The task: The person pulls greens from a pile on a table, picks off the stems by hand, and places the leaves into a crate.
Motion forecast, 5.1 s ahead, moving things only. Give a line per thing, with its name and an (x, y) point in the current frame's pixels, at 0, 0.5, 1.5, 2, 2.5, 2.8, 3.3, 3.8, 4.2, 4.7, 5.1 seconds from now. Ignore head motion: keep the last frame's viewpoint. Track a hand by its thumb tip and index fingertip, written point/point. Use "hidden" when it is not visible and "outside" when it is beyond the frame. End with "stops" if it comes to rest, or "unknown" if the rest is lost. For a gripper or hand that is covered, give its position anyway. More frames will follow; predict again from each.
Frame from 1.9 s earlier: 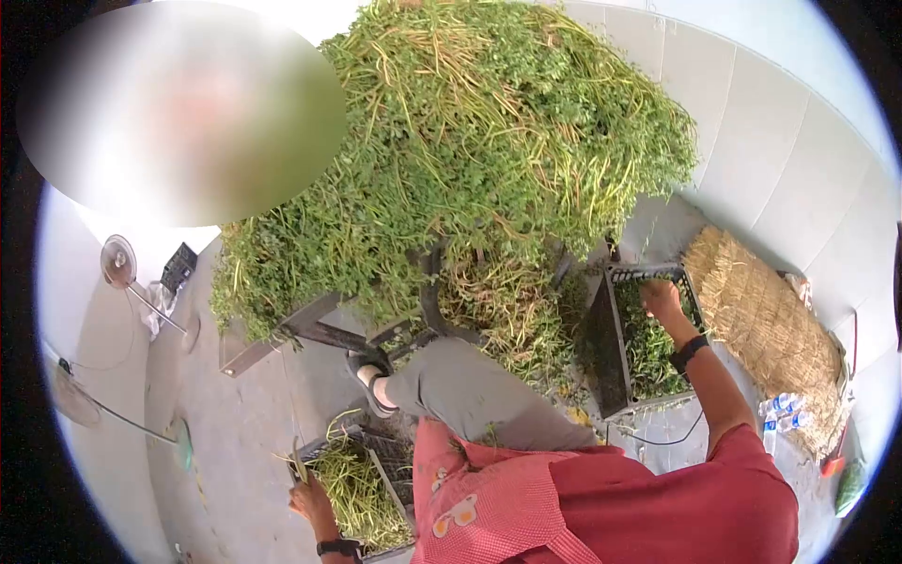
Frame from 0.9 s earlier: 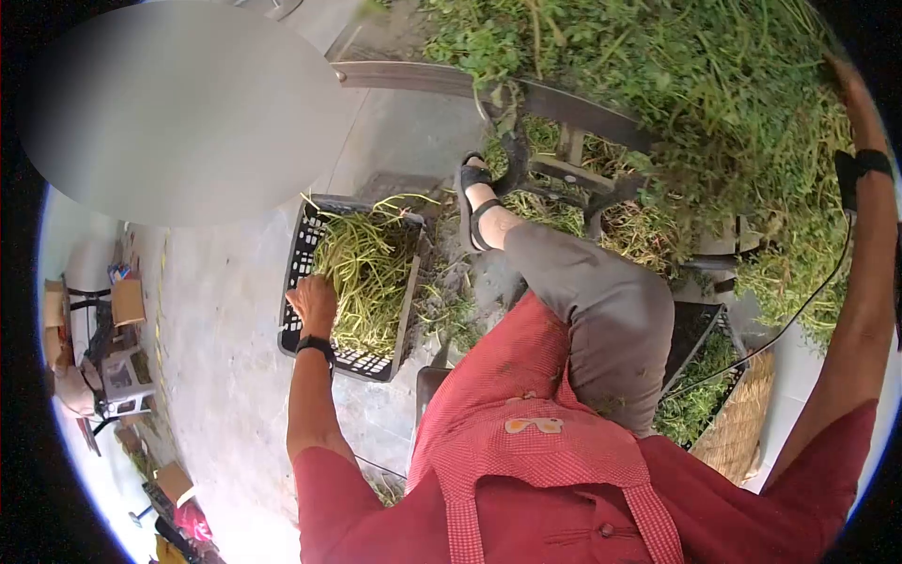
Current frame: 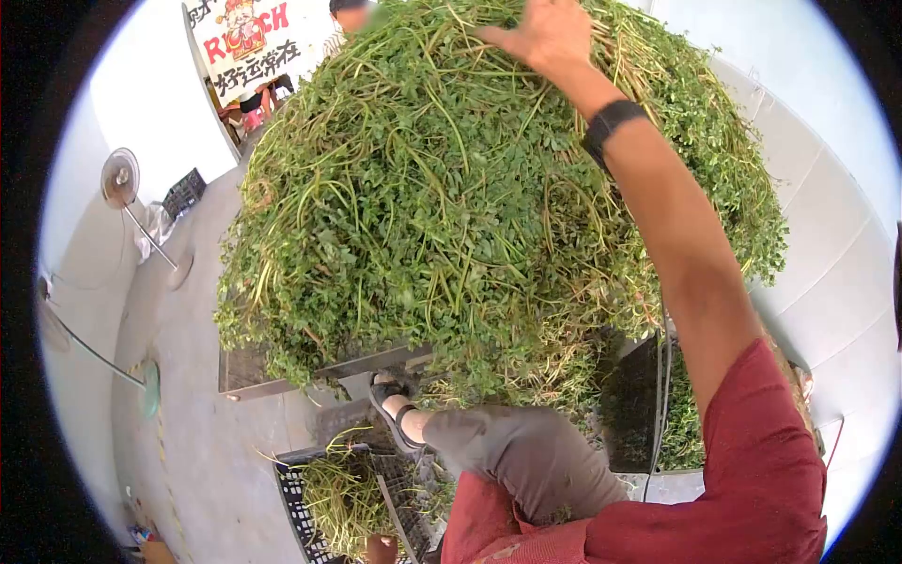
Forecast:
leafy green sprig: hidden hidden hidden hidden (637, 178) (653, 190) (671, 203) (504, 138) (481, 326) (501, 360) (483, 381)
left hand: (392, 534)/(384, 538) (419, 542)/(414, 536) (434, 542)/(428, 545) (433, 541)/(426, 540) (432, 540)/(426, 543) (433, 525)/(428, 525) (462, 506)/(462, 500) (466, 513)/(463, 508) (461, 497)/(460, 490) (500, 404)/(505, 382) (456, 416)/(458, 410)
right hand: (489, 29)/outside (482, 68)/(503, 46) (601, 199)/(611, 144) (699, 164)/(685, 158) (669, 192)/(662, 203) (675, 217)/(674, 220) (698, 222)/(689, 210) (521, 220)/(520, 217) (539, 302)/(531, 287) (550, 300)/(539, 282) (570, 239)/(564, 190)

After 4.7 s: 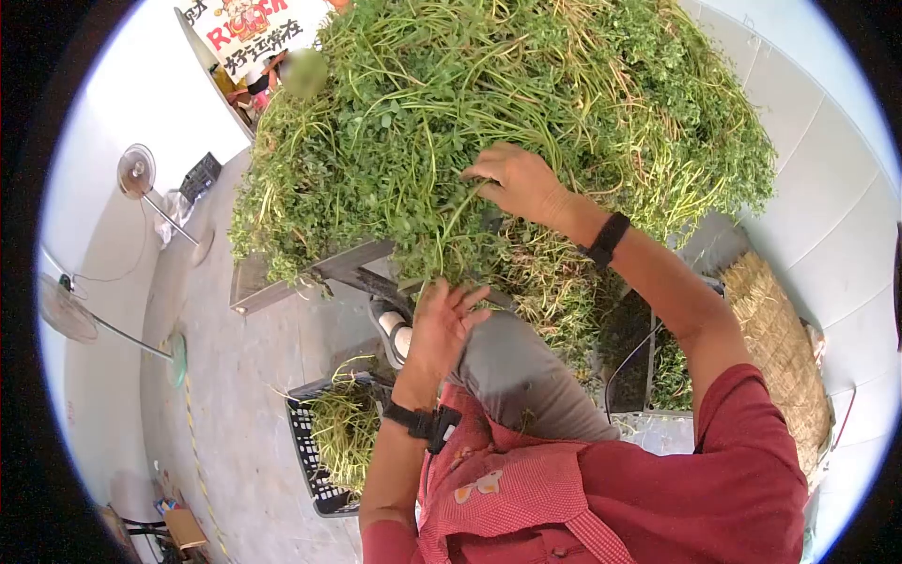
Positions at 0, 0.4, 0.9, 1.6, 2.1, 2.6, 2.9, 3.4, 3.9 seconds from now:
leafy green sprig: (443, 243) (437, 271) (396, 365) (422, 398) (443, 425) (469, 397) (465, 395) (470, 396) (470, 418)
left hand: (441, 281)/(455, 271) (413, 301)/(417, 298) (374, 375)/(373, 363) (378, 415)/(389, 392) (426, 430)/(433, 406) (376, 414)/(377, 392) (467, 425)/(473, 408) (475, 429)/(477, 416) (438, 398)/(455, 402)
right hand: (482, 190)/(471, 176) (505, 143)/(484, 100) (513, 150)/(502, 109) (467, 356)/(470, 383) (465, 422)/(466, 417) (480, 387)/(479, 399) (471, 392)/(477, 407) (471, 396)/(482, 406) (472, 446)/(479, 434)

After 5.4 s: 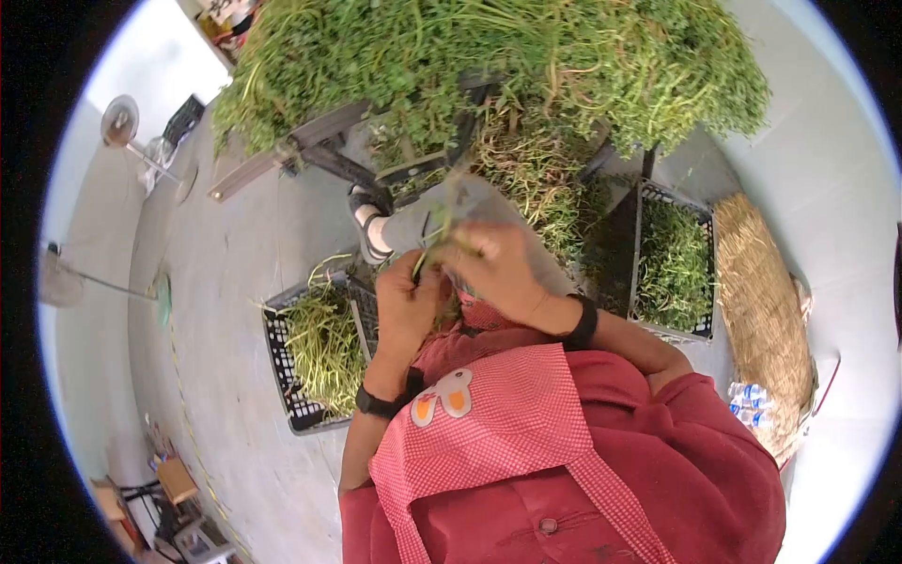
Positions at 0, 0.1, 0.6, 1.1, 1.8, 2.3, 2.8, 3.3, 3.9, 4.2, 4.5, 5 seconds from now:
leafy green sprig: (434, 243) (410, 262) (417, 305) (421, 295) (413, 285) (418, 273) (390, 274) (410, 262) (405, 259) (389, 257) (402, 251) (406, 263)
left hand: (436, 265)/(442, 259) (414, 259)/(423, 260) (350, 234)/(367, 231) (399, 237)/(414, 236) (388, 239)/(394, 247) (385, 240)/(398, 234) (355, 253)/(391, 262) (355, 244)/(387, 252) (374, 245)/(407, 253) (347, 247)/(384, 250) (350, 246)/(380, 247) (370, 243)/(406, 255)
right hand: (441, 252)/(446, 252) (429, 282)/(430, 275) (483, 209)/(475, 205) (438, 260)/(421, 223) (417, 324)/(432, 324) (419, 290)/(431, 303) (421, 276)/(416, 273) (463, 228)/(453, 214) (451, 259)/(450, 246) (501, 195)/(489, 196) (472, 234)/(459, 235) (448, 250)/(448, 244)

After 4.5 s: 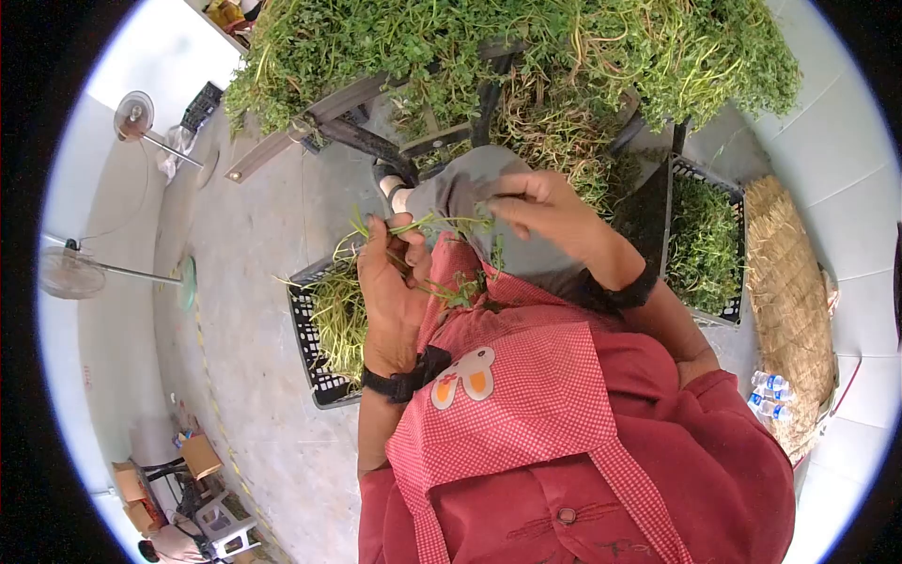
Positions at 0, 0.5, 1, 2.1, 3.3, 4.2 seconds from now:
leafy green sprig: (423, 224) (427, 236) (430, 225) (414, 281) (428, 276) (360, 267)
handful of green leaves: hidden hidden hidden (521, 180) (485, 245) (496, 232)
left hand: (368, 220)/(400, 221) (389, 216)/(427, 228) (367, 218)/(398, 225) (333, 230)/(357, 238) (356, 225)/(362, 255) (321, 246)/(335, 271)
right hand: (495, 206)/(482, 207) (471, 223)/(471, 216) (488, 212)/(466, 208) (523, 146)/(515, 168) (472, 216)/(462, 227) (488, 235)/(493, 222)

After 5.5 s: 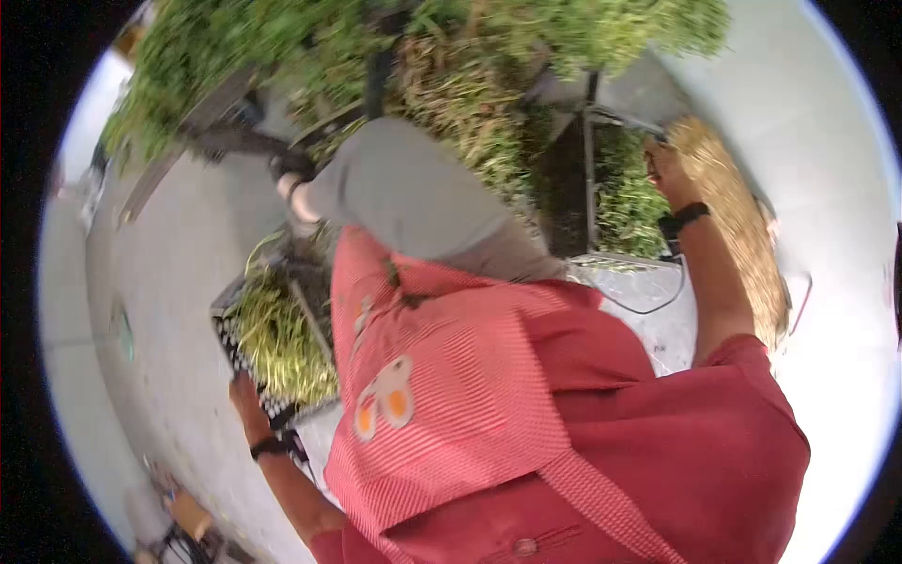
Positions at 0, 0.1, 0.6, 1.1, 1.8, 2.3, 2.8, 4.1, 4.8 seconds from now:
left hand: (244, 372)/(244, 367) (257, 364)/(259, 360) (322, 297)/(322, 289) (345, 289)/(333, 279) (322, 304)/(310, 300) (325, 301)/(311, 296) (320, 302)/(312, 298) (334, 289)/(322, 283) (397, 66)/(417, 2)
right hand: (645, 146)/(647, 151) (659, 145)/(660, 158) (661, 132)/(663, 131) outside outside outside outside outside (430, 59)/(423, 51)

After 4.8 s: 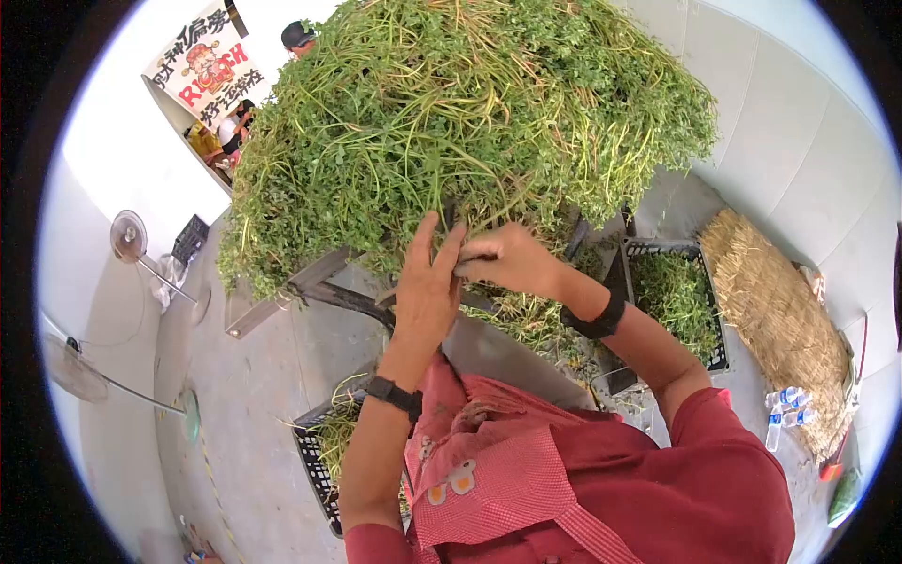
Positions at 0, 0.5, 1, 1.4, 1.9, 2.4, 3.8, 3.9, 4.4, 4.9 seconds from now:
branched leafy sprig with pale root: (451, 211) (388, 349) (396, 388) (422, 393) (444, 365) (446, 365) (438, 362) (440, 362) (426, 373) (421, 364)
left hand: (450, 272)/(453, 229) (340, 327)/(368, 320) (360, 373)/(373, 352) (421, 379)/(417, 341) (427, 377)/(427, 358) (441, 380)/(436, 364) (412, 380)/(417, 372) (422, 381)/(431, 375) (414, 379)/(417, 378) (372, 370)/(389, 380)
right hand: (470, 268)/(465, 261) (454, 193)/(445, 169) (429, 264)/(422, 248) (412, 368)/(411, 375) (430, 337)/(433, 340) (428, 348)/(435, 353) (433, 341)/(431, 350) (436, 340)/(433, 348) (418, 384)/(414, 375) (431, 306)/(427, 318)

